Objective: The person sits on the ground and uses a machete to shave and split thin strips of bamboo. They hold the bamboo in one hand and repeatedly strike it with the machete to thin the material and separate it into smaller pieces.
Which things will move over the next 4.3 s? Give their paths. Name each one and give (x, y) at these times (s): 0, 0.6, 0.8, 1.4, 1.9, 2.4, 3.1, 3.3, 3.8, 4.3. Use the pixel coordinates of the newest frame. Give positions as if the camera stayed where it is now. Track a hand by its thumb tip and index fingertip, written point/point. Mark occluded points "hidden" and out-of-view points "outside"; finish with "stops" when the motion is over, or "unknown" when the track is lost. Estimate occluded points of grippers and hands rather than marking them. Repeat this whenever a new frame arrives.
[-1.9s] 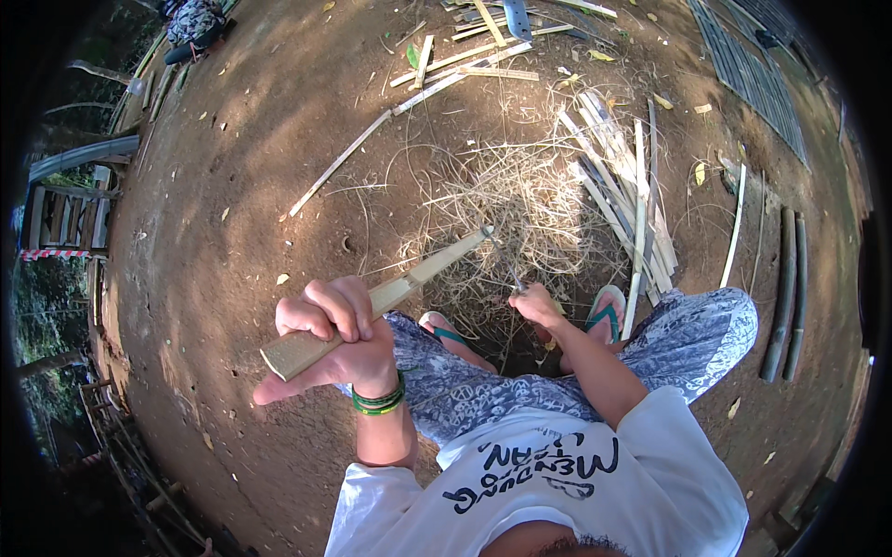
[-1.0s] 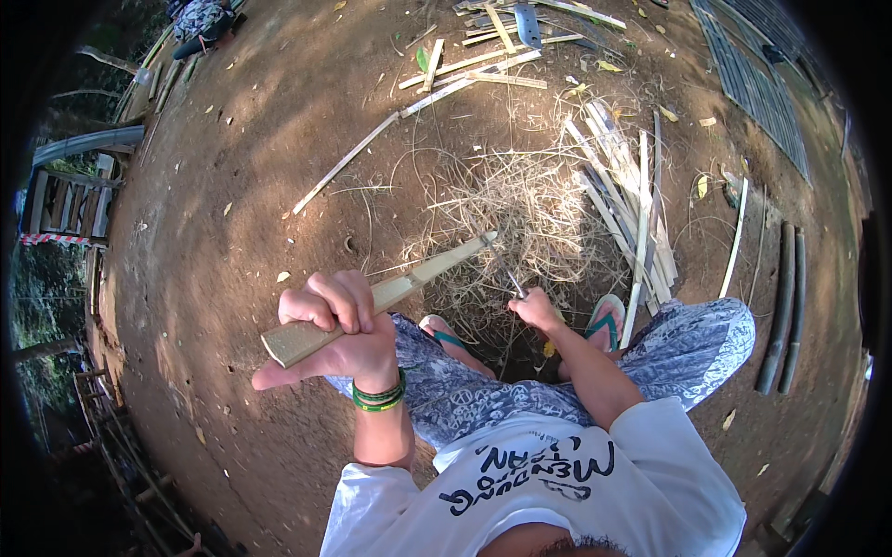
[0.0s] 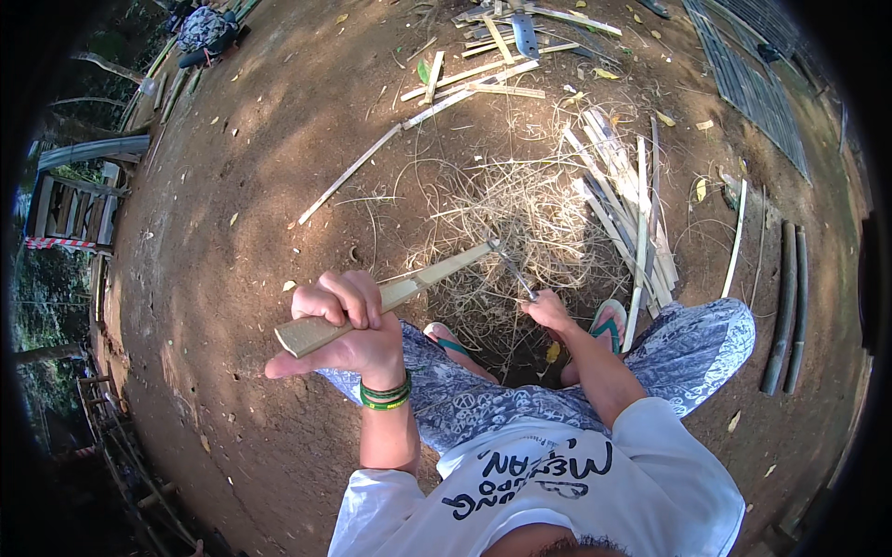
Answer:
flat bamboo strip: (413, 285) (410, 272) (406, 273) (391, 271) (388, 273) (389, 269) (355, 271) (361, 267) (399, 287) (485, 242)
machete with wooden handle: (514, 272) (465, 254) (486, 267) (514, 264) (472, 257) (482, 257) (536, 222) (556, 218) (601, 155) (656, 51)
left hand: (262, 382)/(334, 320) (274, 338)/(336, 281) (271, 341)/(334, 284) (250, 335)/(308, 285) (235, 328)/(293, 296) (236, 327)/(294, 294) (152, 391)/(180, 364) (149, 399)/(178, 377) (194, 458)/(238, 452) (349, 477)/(320, 414)
right hand: (523, 305)/(535, 311) (481, 310)/(494, 315) (493, 305)/(502, 310) (514, 300)/(525, 307) (490, 304)/(498, 310) (504, 302)/(515, 308) (541, 237)/(535, 264) (563, 231)/(552, 255) (568, 167)/(568, 168) (626, 60)/(619, 65)

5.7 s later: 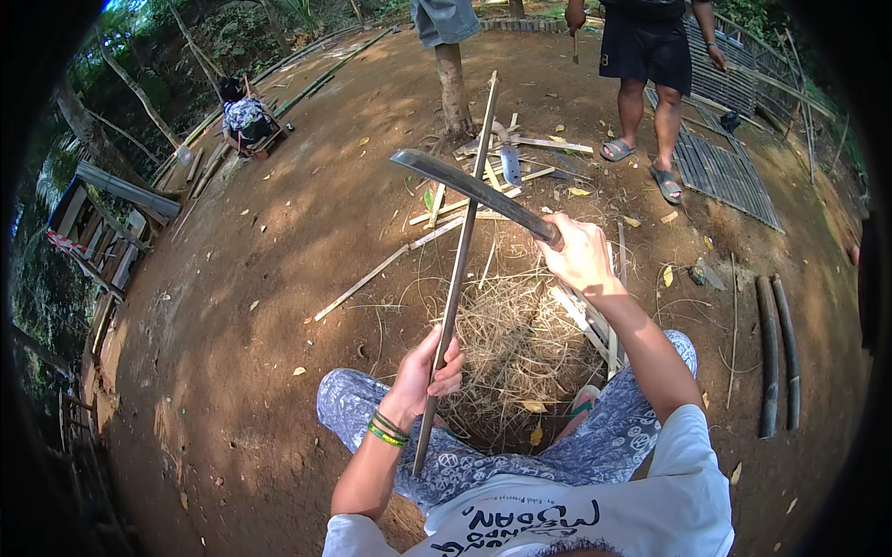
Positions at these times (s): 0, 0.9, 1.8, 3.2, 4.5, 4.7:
flat bamboo strip: (459, 273) (472, 289) (469, 319) (476, 301) (486, 329) (485, 309)
machete with wooden handle: (488, 196) (471, 291) (493, 251) (463, 281) (524, 194) (474, 321)
left hand: (434, 326)/(446, 358) (446, 363)/(452, 396) (430, 418)/(437, 444) (463, 334)/(474, 342) (458, 395)/(459, 371) (467, 378)/(467, 354)
right hand: (538, 243)/(542, 221) (534, 285)/(543, 275) (558, 261)/(568, 253) (524, 297)/(535, 289) (572, 237)/(582, 231) (538, 312)/(544, 287)

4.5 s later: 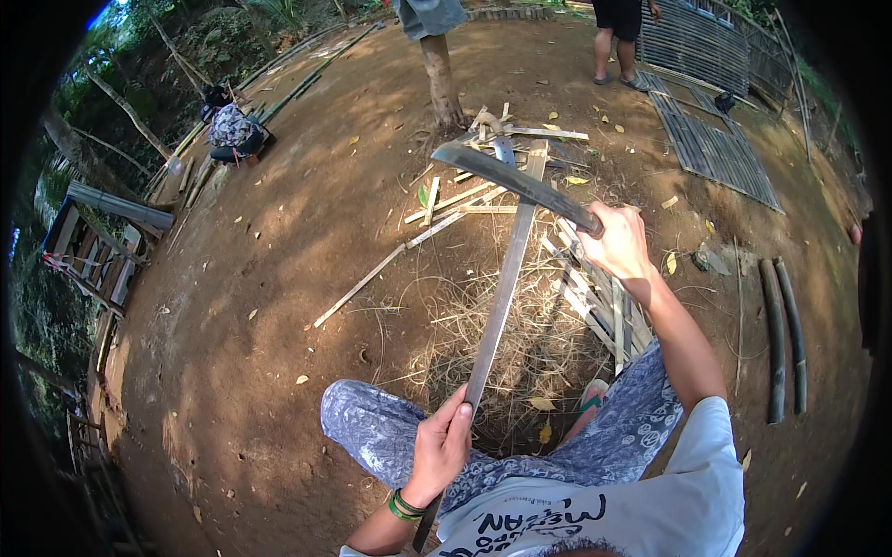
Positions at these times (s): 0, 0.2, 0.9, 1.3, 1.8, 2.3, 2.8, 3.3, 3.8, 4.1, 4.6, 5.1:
flat bamboo strip: (492, 334) (491, 314) (479, 340) (482, 339) (461, 334) (477, 326) (478, 326) (476, 327) (474, 311) (480, 333) (484, 352) (484, 349)
machete with wooden handle: (527, 188) (479, 325) (504, 226) (504, 261) (490, 246) (464, 287) (471, 295) (476, 299) (466, 337) (475, 295) (507, 216) (494, 270)
left hand: (466, 404)/(466, 378) (475, 387)/(474, 360) (462, 405)/(465, 380) (460, 414)/(464, 391) (450, 364)/(454, 338) (462, 355)/(477, 326) (461, 369)/(473, 338) (456, 373)/(470, 343) (452, 379)/(468, 348) (459, 388)/(474, 356) (455, 409)/(474, 380) (451, 414)/(471, 387)
right hand: (579, 233)/(590, 226) (546, 313)/(551, 286) (569, 263)/(580, 254) (574, 263)/(578, 245) (539, 286)/(553, 278) (530, 308)/(536, 295) (538, 306)/(545, 290) (541, 304)/(544, 274) (537, 318)/(541, 297) (547, 305)/(549, 285) (564, 253)/(572, 247) (563, 272)/(567, 260)

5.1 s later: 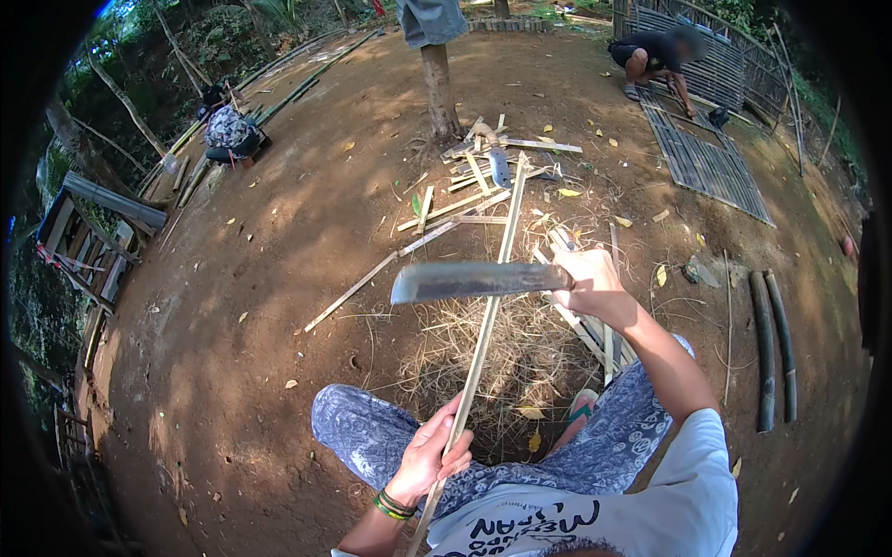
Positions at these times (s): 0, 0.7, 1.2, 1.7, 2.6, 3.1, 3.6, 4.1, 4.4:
machete with wooden handle: (491, 278) (492, 249) (473, 327) (469, 348) (506, 244) (497, 262) (528, 207) (507, 219) (503, 235)
left hand: (446, 419)/(466, 393) (449, 409)/(469, 385) (450, 409)/(472, 386) (449, 410)/(471, 387) (437, 419)/(459, 394) (436, 423)/(461, 401) (436, 426)/(462, 407) (462, 440)/(476, 417) (470, 436)/(477, 406)
right hand: (558, 281)/(562, 270) (549, 286)/(559, 277) (542, 322)/(548, 311) (542, 322)/(544, 310) (567, 269)/(573, 261) (561, 284)/(566, 274) (578, 243)/(588, 237) (568, 250)/(570, 242) (565, 261)/(572, 254)

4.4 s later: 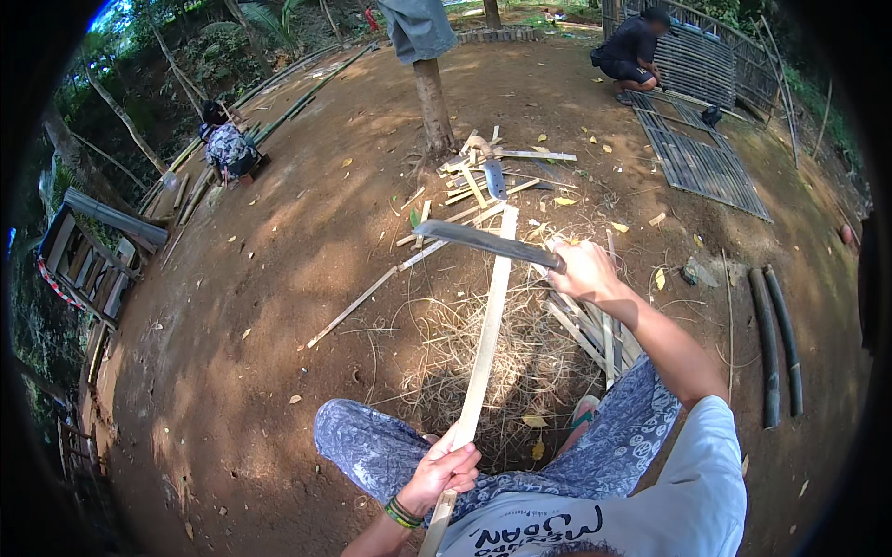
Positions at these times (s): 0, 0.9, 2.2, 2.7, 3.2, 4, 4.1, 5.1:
flat bamboo strip: (481, 370) (493, 366) (469, 370) (483, 399) (462, 382) (475, 392) (475, 391) (481, 402)
machete with wooden handle: (499, 246) (579, 173) (549, 202) (598, 155) (500, 265) (518, 228) (519, 227) (543, 192)
left hand: (470, 445)/(477, 416) (464, 448)/(481, 432) (463, 407)/(474, 418) (472, 438)/(472, 452) (460, 410)/(459, 427) (474, 419)/(479, 437) (475, 419)/(480, 438) (454, 428)/(460, 459)
right hand: (560, 270)/(568, 263) (549, 241)/(554, 239) (580, 258)/(592, 270) (622, 216)/(627, 224) (570, 273)/(575, 268) (564, 280)/(576, 270) (566, 275)/(579, 268) (586, 248)/(596, 252)

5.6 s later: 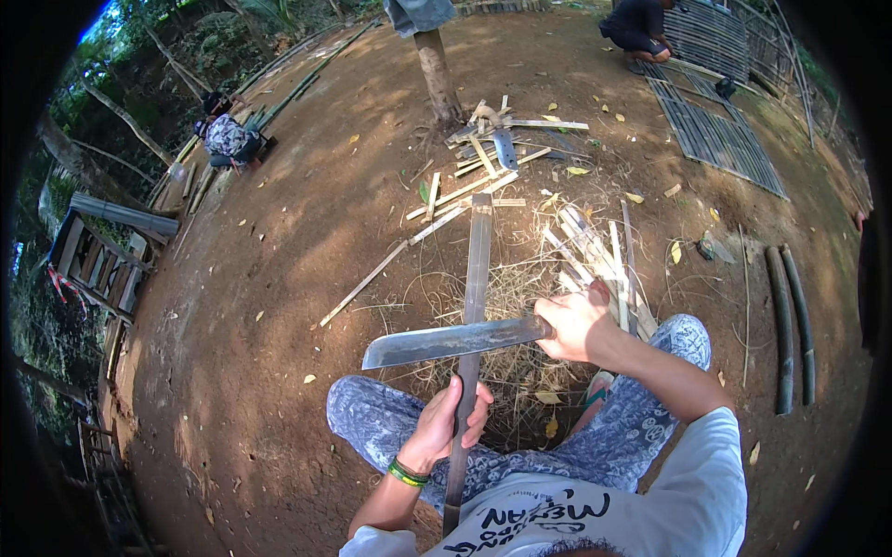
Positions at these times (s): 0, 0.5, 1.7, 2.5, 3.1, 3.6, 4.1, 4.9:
flat bamboo strip: (470, 362) (473, 354) (471, 375) (479, 374) (475, 378) stops
machete with wooden handle: (471, 338) (475, 344) (490, 283) (468, 319) (485, 272) (525, 209) (466, 338) (497, 265)
left hand: (452, 378)/(485, 396) (457, 380)/(486, 374) (453, 385)/(466, 421) (460, 385)/(471, 421) (454, 389)/(467, 424) (456, 396)/(463, 435) (462, 384)/(470, 424) (459, 396)/(467, 434)
right hand: (540, 341)/(547, 317) (541, 324)/(541, 301) (560, 281)/(565, 264) (536, 315)/(548, 300) (554, 289)/(562, 281) (561, 265)/(568, 271) (540, 329)/(548, 313) (562, 283)/(574, 277)

